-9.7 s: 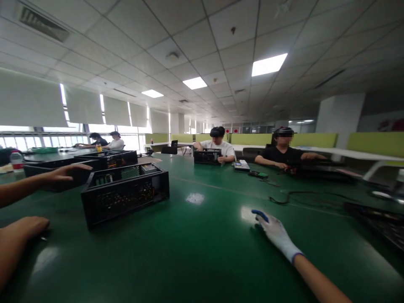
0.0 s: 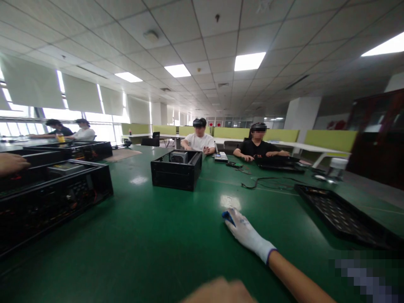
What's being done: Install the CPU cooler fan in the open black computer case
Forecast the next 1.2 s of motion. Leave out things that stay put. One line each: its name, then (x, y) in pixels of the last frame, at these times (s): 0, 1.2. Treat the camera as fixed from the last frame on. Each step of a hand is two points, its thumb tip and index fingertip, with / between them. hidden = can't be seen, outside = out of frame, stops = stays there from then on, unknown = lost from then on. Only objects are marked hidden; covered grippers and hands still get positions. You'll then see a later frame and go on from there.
right hand: (228, 222)/(223, 214) (236, 213)/(235, 206)

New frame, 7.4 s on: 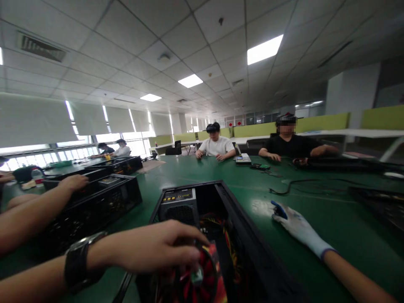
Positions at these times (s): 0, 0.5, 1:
open black computer case: (199, 248) (167, 299) outside
left hand: (200, 263)/(211, 251) (176, 285)/(195, 281) (178, 293)/(205, 270)
right hand: (276, 217)/(273, 207) (291, 245)/(285, 231) (278, 209)/(280, 195)

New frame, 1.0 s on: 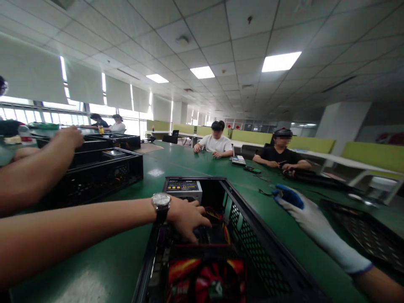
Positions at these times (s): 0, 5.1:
open black computer case: (201, 240) (124, 175)
left hand: (196, 243)/(215, 233) (221, 241)/(217, 240)
right hand: (277, 198)/(277, 190) (222, 245)/(222, 233)

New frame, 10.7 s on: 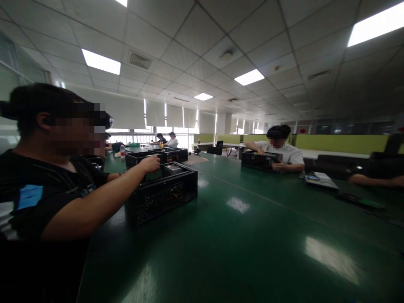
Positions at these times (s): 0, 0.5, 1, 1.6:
left hand: (176, 179)/(174, 171) (173, 177)/(171, 171) (163, 176)/(158, 176) outside

